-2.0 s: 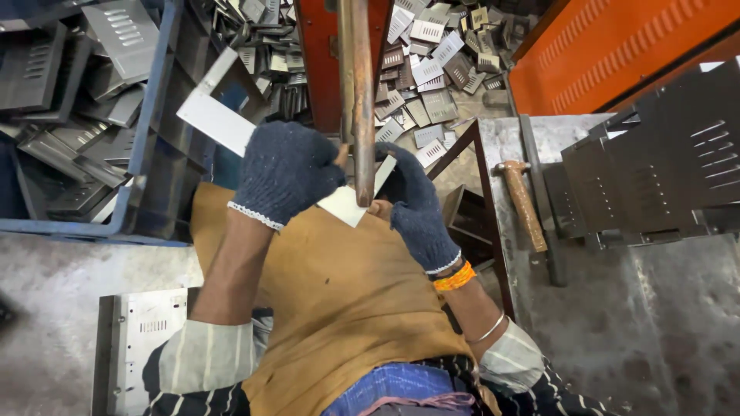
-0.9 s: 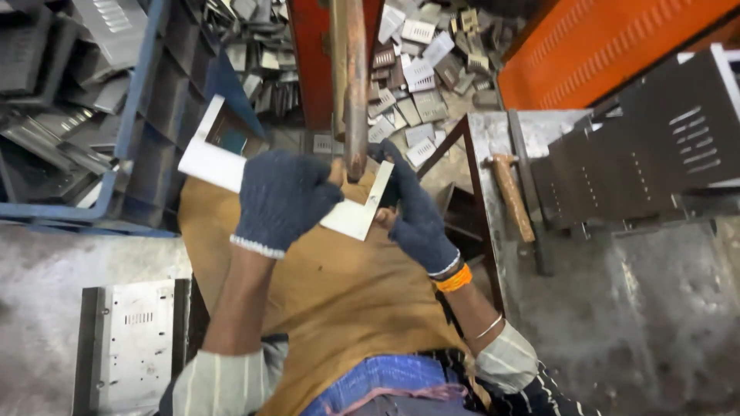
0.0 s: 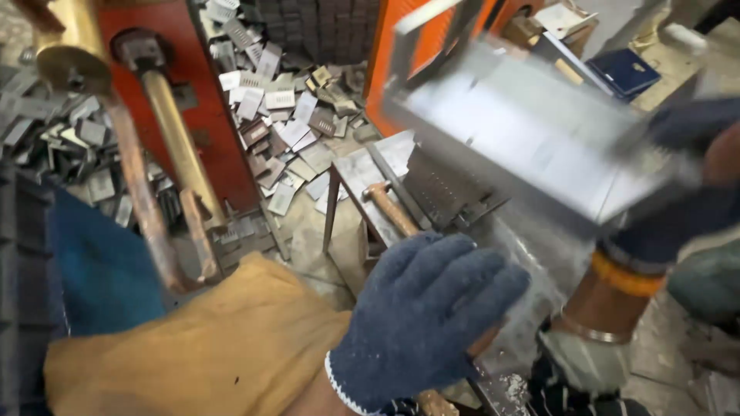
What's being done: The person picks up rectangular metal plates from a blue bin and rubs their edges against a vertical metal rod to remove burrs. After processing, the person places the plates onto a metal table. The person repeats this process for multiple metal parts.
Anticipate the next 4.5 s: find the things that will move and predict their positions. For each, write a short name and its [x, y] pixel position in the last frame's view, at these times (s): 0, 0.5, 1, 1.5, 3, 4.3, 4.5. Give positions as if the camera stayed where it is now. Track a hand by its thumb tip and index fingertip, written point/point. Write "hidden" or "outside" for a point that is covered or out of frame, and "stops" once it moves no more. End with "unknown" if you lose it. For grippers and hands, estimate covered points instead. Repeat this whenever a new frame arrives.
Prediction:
folded sheet-metal chassis: [532, 136] [539, 96] [558, 88] [558, 88] [549, 92] [704, 190] [731, 209]
stack of metal chassis: [460, 179] [460, 179] [460, 179] [453, 172] [481, 164] [614, 244] [640, 252]
left hand: [493, 319]/[514, 275] [479, 278]/[492, 244] [415, 212]/[409, 196] [386, 189]/[399, 192] [423, 172]/[426, 180] [513, 256]/[500, 232] [471, 248]/[467, 232]
right hand: [627, 124]/[608, 134] [611, 102]/[583, 121] [461, 243]/[475, 233] [444, 237]/[447, 222] [458, 233]/[479, 227] [578, 292]/[588, 294] [518, 280]/[523, 285]

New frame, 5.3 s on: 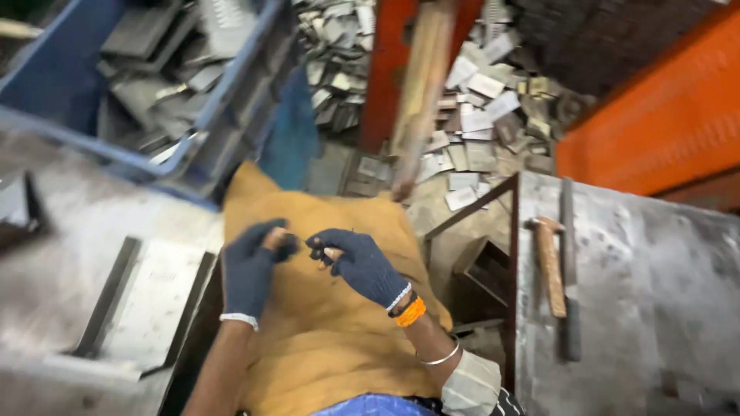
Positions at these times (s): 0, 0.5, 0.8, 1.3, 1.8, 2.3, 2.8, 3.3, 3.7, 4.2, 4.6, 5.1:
folded sheet-metal chassis: [145, 314] [127, 329] [143, 322] [70, 296] [277, 200] [291, 197] [290, 197] [281, 185] [403, 121] [471, 147] [442, 155] [435, 156]
louvered metal plate: hidden hidden hidden hidden hidden [166, 116] [150, 110] [87, 152] [290, 227] [332, 207] [360, 205] [381, 208]
left hand: [279, 233]/[283, 225] [185, 309]/[187, 311] [185, 302]/[183, 319] [164, 299]/[158, 277] [192, 127]/[185, 95] [219, 130]/[203, 118] [184, 133]/[182, 131] [19, 151]/[3, 124] [246, 226]/[272, 208] [323, 201]/[356, 195] [341, 189]/[375, 198] [355, 177]/[386, 182]
right hand: [326, 252]/[315, 241] [256, 285]/[248, 269] [219, 307]/[206, 289] [187, 306]/[147, 275] [328, 240]/[334, 217] [330, 240]/[343, 214] [330, 240]/[344, 212] [319, 240]/[344, 224] [395, 187]/[420, 176] [498, 183]/[491, 171] [442, 211]/[448, 194] [438, 213]/[443, 195]

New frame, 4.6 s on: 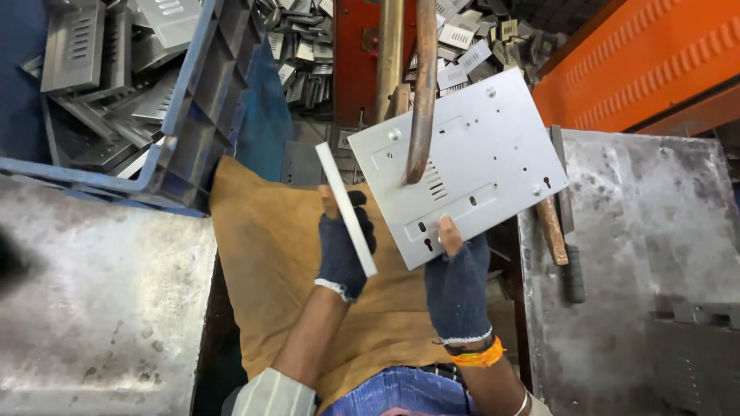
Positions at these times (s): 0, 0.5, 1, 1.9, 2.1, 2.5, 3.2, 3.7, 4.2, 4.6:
folded sheet-metal chassis: [459, 165] [454, 164] [455, 160] [452, 99] [449, 101] [456, 95] [458, 122] [471, 118] [469, 117] [461, 99]
louvered metal plate: [346, 209] [372, 212] [374, 207] [363, 136] [361, 135] [362, 133] [422, 213] [439, 210] [437, 212] [456, 195]
left hand: [324, 193]/[361, 199] [341, 180]/[373, 181] [359, 194]/[375, 181] [391, 186]/[346, 128] [392, 185]/[348, 126] [395, 181]/[346, 124] [359, 169]/[368, 129] [382, 173]/[394, 154] [374, 183]/[383, 166] [415, 197]/[394, 146]
right hand: [451, 223]/[452, 198] [447, 225]/[446, 199] [447, 226]/[456, 198] [447, 163]/[444, 141] [428, 168]/[435, 147] [425, 180]/[439, 153] [500, 165]/[485, 133] [488, 159]/[493, 134] [487, 161]/[500, 123] [507, 119]/[491, 101]

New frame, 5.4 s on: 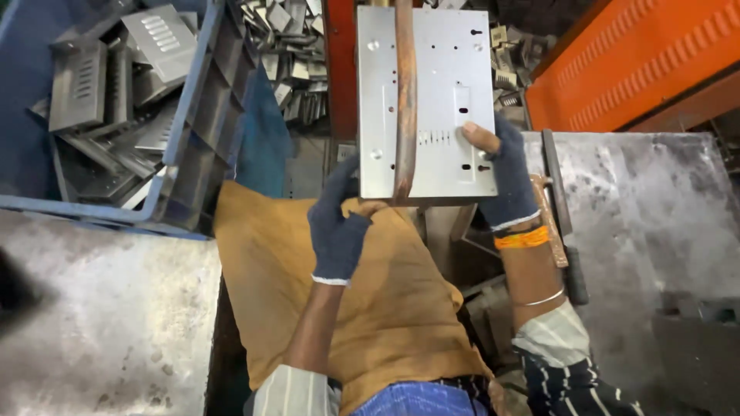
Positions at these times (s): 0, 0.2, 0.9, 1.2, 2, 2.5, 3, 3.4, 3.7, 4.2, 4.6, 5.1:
folded sheet-metal chassis: [425, 104] [403, 104] [376, 89] [421, 158] [479, 168] [473, 165] [464, 194] [463, 228] [367, 269] [371, 223] [330, 205] [305, 165]
louvered metal plate: [428, 202] [404, 202] [362, 190] [376, 199] [382, 172] [380, 165] [369, 203] [375, 231] [365, 252] [382, 243] [421, 228] [420, 184]
left hand: [372, 198]/[349, 155] [348, 199]/[337, 163] [308, 182]/[306, 166] [373, 181]/[322, 162] [396, 214]/[371, 128] [395, 192]/[377, 127] [321, 205]/[370, 165] [297, 226]/[337, 194] [284, 252]/[303, 243] [306, 234]/[312, 262] [379, 202]/[355, 217] [375, 160]/[348, 178]
right hand: [463, 128]/[448, 117] [450, 129]/[441, 102] [429, 123]/[416, 102] [446, 167]/[472, 136] [440, 152]/[460, 173] [435, 151]/[455, 172] [424, 175]/[451, 198] [437, 198]/[459, 227] [445, 223]/[436, 240] [476, 231]/[466, 221] [451, 220]/[450, 190] [405, 214]/[423, 151]

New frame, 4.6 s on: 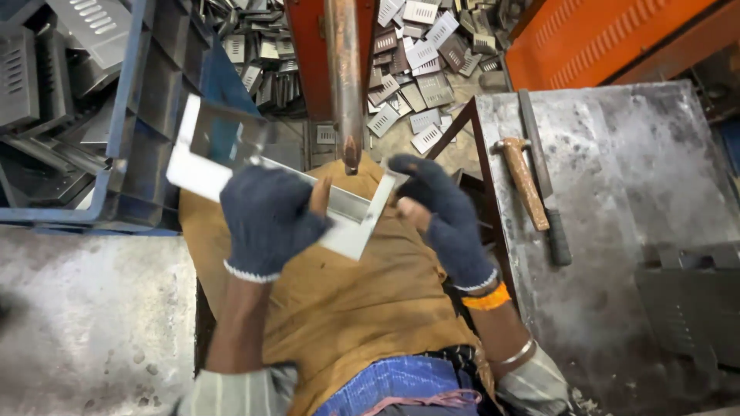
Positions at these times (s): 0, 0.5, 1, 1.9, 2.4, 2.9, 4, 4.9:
folded sheet-metal chassis: [277, 194] [243, 152] [257, 135] [266, 130] [269, 176] [319, 234] [514, 266] [637, 168]
louvered metal plate: [377, 210] [370, 163] [374, 160] [378, 155] [379, 183] [413, 217] [614, 288] [571, 176]
left hand: [329, 186]/[306, 205] [322, 142]/[296, 163] [330, 153]/[316, 150] [339, 141]/[323, 136] [338, 183]/[319, 180] [373, 205]/[355, 231] [570, 342]/[557, 318] [503, 217]/[487, 228]
right hand: [409, 200]/[407, 168] [361, 197]/[378, 129] [362, 188]/[390, 124] [399, 154]/[398, 110] [379, 200]/[394, 126] [417, 234]/[413, 156] [612, 219]/[582, 245] [567, 177]/[593, 170]

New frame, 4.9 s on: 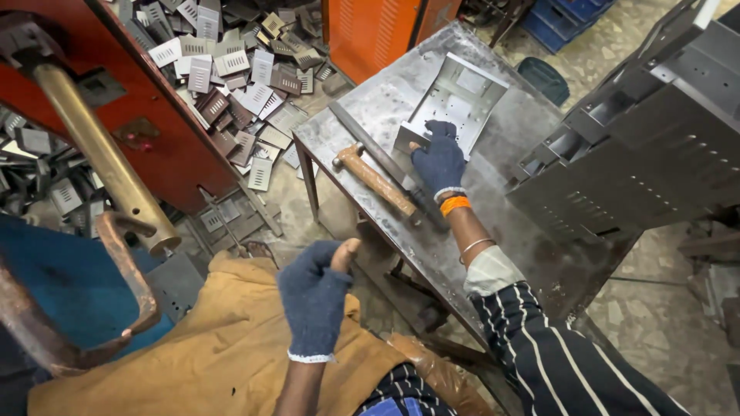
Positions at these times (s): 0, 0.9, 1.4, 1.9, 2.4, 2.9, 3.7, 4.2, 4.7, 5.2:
folded sheet-metal chassis: [453, 110] [439, 128] stops
louvered metal plate: [412, 144] [420, 161] stops
flat file with dark handle: [390, 165] [284, 203] [154, 320] [138, 327] [154, 347] [165, 362] [183, 371] [172, 354] [163, 341] [131, 339]
left hand: [351, 245]/[349, 259] [119, 277]/[161, 267] [78, 219]/[67, 196] [31, 241]/[23, 215] [30, 250]/[76, 215] [36, 244]/[90, 206] [57, 274]/[123, 237] [48, 256]/[101, 225] [41, 243]/[99, 212] [14, 247]/[75, 222]
right hand: [413, 144]/[429, 125] [330, 257]/[315, 245] [232, 364]/[216, 335] [214, 397]/[198, 360] [182, 398]/[176, 406] [185, 411]/outside [203, 415]/outside [194, 399]/[192, 414] [183, 393]/[179, 406] [181, 361]/[179, 368]

